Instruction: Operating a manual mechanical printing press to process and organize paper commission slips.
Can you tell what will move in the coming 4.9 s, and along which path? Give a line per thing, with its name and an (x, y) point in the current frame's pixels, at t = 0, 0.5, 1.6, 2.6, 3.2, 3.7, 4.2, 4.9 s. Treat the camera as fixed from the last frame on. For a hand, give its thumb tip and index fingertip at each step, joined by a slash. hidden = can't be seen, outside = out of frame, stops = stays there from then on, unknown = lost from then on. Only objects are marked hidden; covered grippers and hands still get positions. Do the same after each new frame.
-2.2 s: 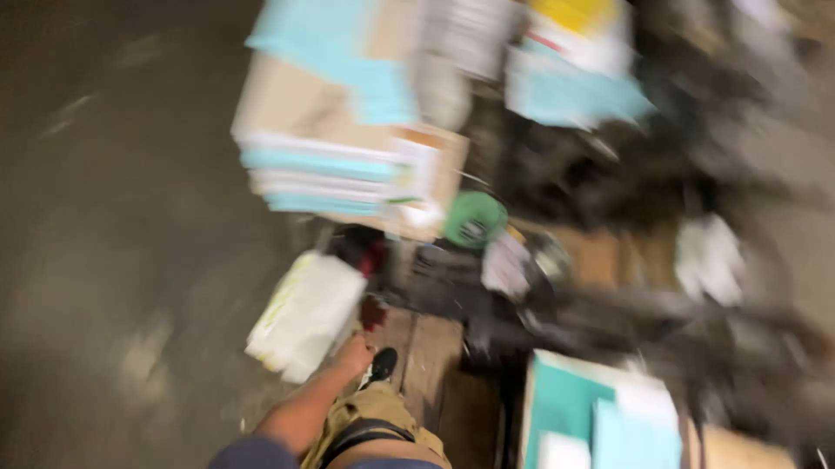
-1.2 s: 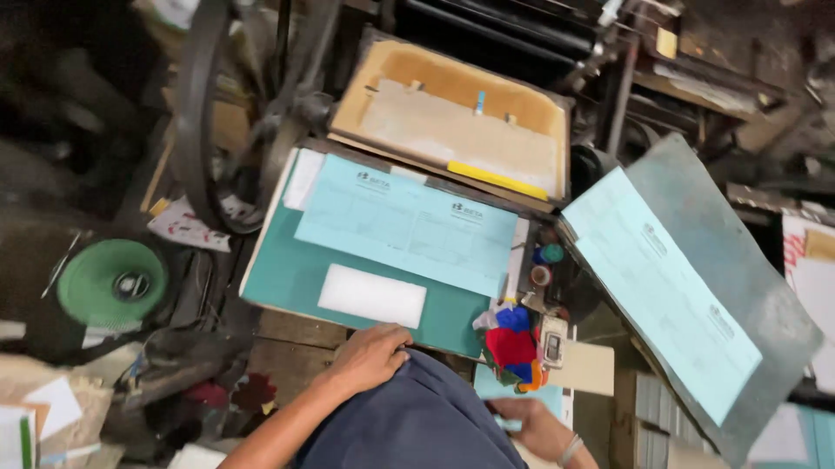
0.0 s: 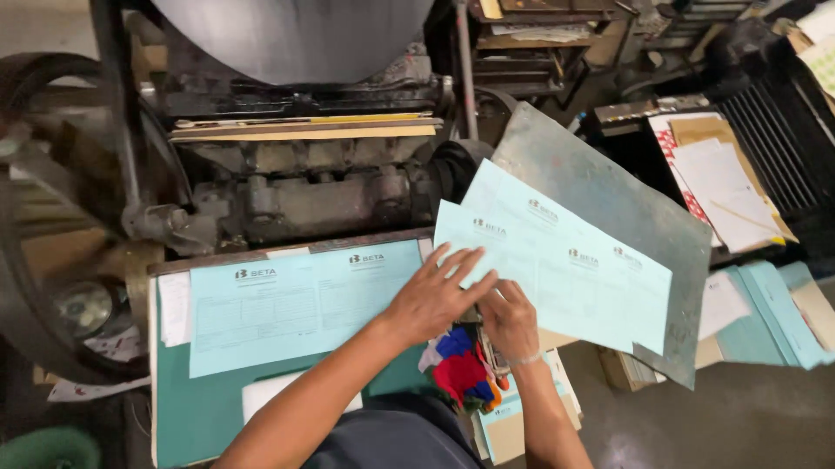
light blue printed slip: (535, 276) (479, 260) (305, 177) hidden hidden hidden (318, 188) (312, 302)
light blue printed slip: (581, 241) (581, 241) (581, 241) (581, 261) (588, 272) (551, 295) (499, 275) (342, 188)
white foam block: (280, 393) (280, 393) (280, 393) (280, 393) (282, 422) stops
left hand: (458, 299)/(486, 270) (359, 257)/(371, 249) (42, 140)/outside (180, 400)/(158, 381) (309, 437)/(289, 394) (482, 324)/(484, 313) (303, 238)/(291, 208) (209, 349)/(227, 319)
right hand: (488, 301)/(481, 290) (553, 330)/(543, 318) (408, 198)/(403, 194) (528, 296)/(540, 273) (542, 292)/(544, 281) (505, 328)/(500, 317) (562, 320)/(549, 320) (418, 197)/(412, 191)

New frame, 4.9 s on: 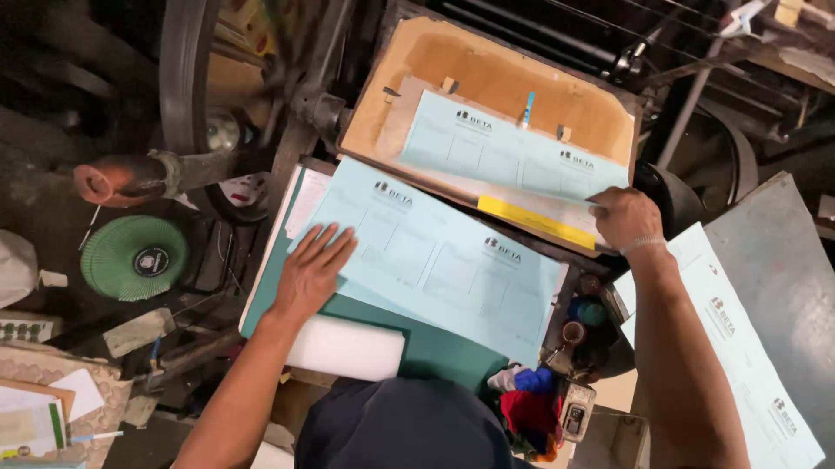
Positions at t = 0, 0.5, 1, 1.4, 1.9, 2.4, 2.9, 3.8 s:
bundle of red and blue rags: (528, 410) (528, 410) (528, 410) (528, 410) (541, 397) (536, 394) (534, 392) (528, 391)
metal ink knife: (544, 348) (544, 348) (544, 348) (544, 348) (544, 348) (561, 351) (591, 353) (590, 356)
left hand: (325, 259)/(352, 241) (106, 224)/(73, 208) unknown
right hand: (593, 211)/(589, 201) (571, 302)/(580, 276) outside/(519, 460) (530, 453)/(536, 445) (533, 373)/(551, 379) (545, 360)/(552, 370) (572, 355)/(584, 362) (514, 421)/(524, 406)

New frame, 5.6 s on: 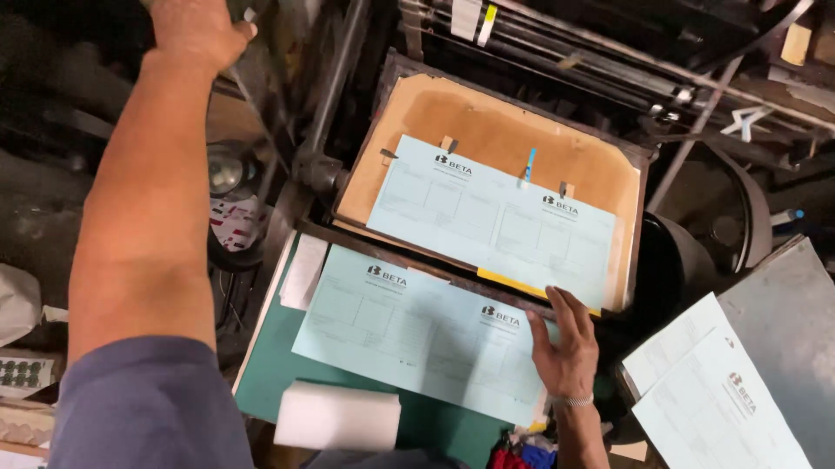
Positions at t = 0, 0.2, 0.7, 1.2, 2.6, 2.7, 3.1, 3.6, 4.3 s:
light blue printed slip: (493, 224) (493, 224) (493, 224) (493, 224) (505, 208) (498, 211) (437, 303) (445, 351) (439, 333)
light blue printed slip: (737, 404) (737, 404) (737, 404) (717, 406) (586, 337) (582, 313) (517, 211) (504, 224) hidden
light blue printed slip: hidden hidden hidden hidden (773, 458) (773, 458) (773, 458) (773, 458) outside
press lever with orange handle: (196, 13) (196, 15) (209, 103) hidden (108, 280) stops
left hand: (251, 30)/outside (247, 37)/outside (231, 147)/(188, 88) (245, 378)/(213, 365) (461, 243)/(463, 211) (454, 239)/(448, 192) (340, 298)/(369, 279) (362, 398)/(339, 329) (359, 391)/(328, 316)
right hand: (532, 312)/(551, 289) (507, 279)/(528, 253) (605, 391)/(654, 374) (704, 461)/(722, 446) (671, 463)/(659, 451) (665, 429)/(654, 417) (600, 286)/(593, 281) (562, 336)/(565, 303) outside

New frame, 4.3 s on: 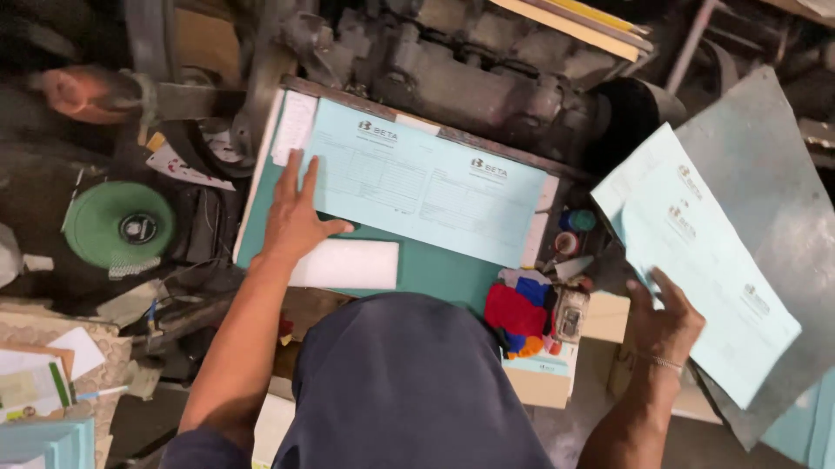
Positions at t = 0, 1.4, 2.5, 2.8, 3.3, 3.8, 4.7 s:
light blue printed slip: hidden (437, 77) (438, 174) (407, 192) (407, 192) (407, 192) hidden
light blue printed slip: (705, 287) (562, 76) hidden hidden hidden (438, 37) (410, 173)
light blue printed slip: hidden (725, 242) (710, 267) (707, 293) (672, 256) (620, 222) (464, 53)
left hand: (348, 229)/(311, 156) (383, 100)/(404, 70) (360, 226)/(331, 169) (365, 233)/(329, 174) (639, 284)/(667, 289) (480, 121)/(483, 102) (340, 227)/(318, 159)
right hand: (634, 282)/(654, 273) (623, 179)/(613, 175) (625, 283)/(680, 259) (651, 301)/(680, 293) (626, 283)/(623, 272) (653, 268)/(641, 266) (527, 117)/(528, 82)

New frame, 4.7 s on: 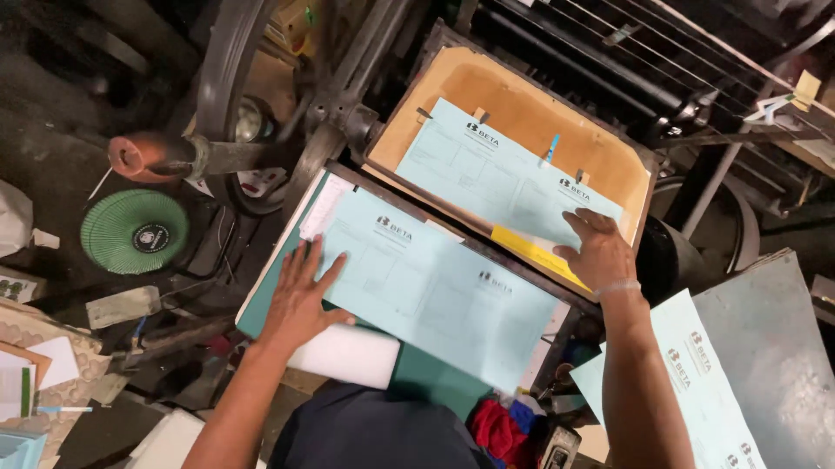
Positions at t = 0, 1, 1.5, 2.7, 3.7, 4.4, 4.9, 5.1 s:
light blue printed slip: (433, 289) (454, 294) (454, 294) hidden hidden hidden hidden hidden
light blue printed slip: (509, 182) hidden hidden (434, 271) (444, 283) (444, 283) hidden hidden
light blue printed slip: (685, 391) outside (668, 407) (513, 173) hidden (534, 161) (446, 261) (441, 279)
light blue printed slip: hidden hidden hidden (674, 382) (687, 451) (599, 285) (527, 161) (522, 170)
left hand: (351, 319)/(346, 252) (655, 468)/(660, 455) (594, 343)/(598, 341) (350, 309)/(347, 240) (594, 395)/(605, 394) (485, 180)/(496, 134) (344, 253)/(369, 237) (348, 292)/(360, 252)
right hand: (557, 252)/(564, 220) (646, 461)/(655, 452) outside/(668, 466) (556, 258)/(560, 229) outside/(649, 448) (663, 384)/(651, 368) (598, 228)/(593, 222) (582, 233)/(577, 219)

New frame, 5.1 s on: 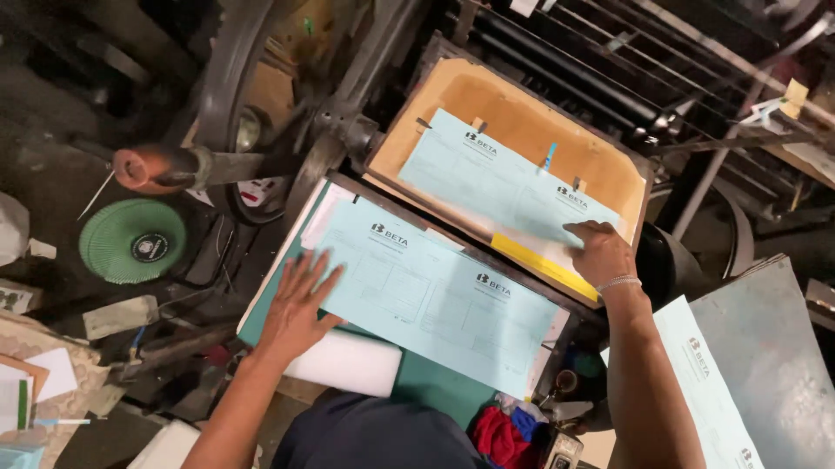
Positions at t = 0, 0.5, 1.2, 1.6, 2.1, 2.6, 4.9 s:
light blue printed slip: (509, 185) (524, 166) hidden hidden (471, 243) (426, 291) (474, 264)
light blue printed slip: (705, 391) (692, 415) (633, 420) (612, 369) (561, 223) (500, 181) (536, 170)
left hand: (336, 312)/(348, 271) (343, 320)/(332, 261) (570, 437)/(565, 430) (506, 261)/(517, 248) (404, 215)/(423, 203) (334, 324)/(321, 259) (319, 108)/(294, 73)
right hand: (571, 246)/(566, 232) (598, 398)/(677, 389) (595, 447)/(597, 434) outside (646, 313)/(637, 304) (568, 252)/(569, 223) (543, 236)/(555, 200)

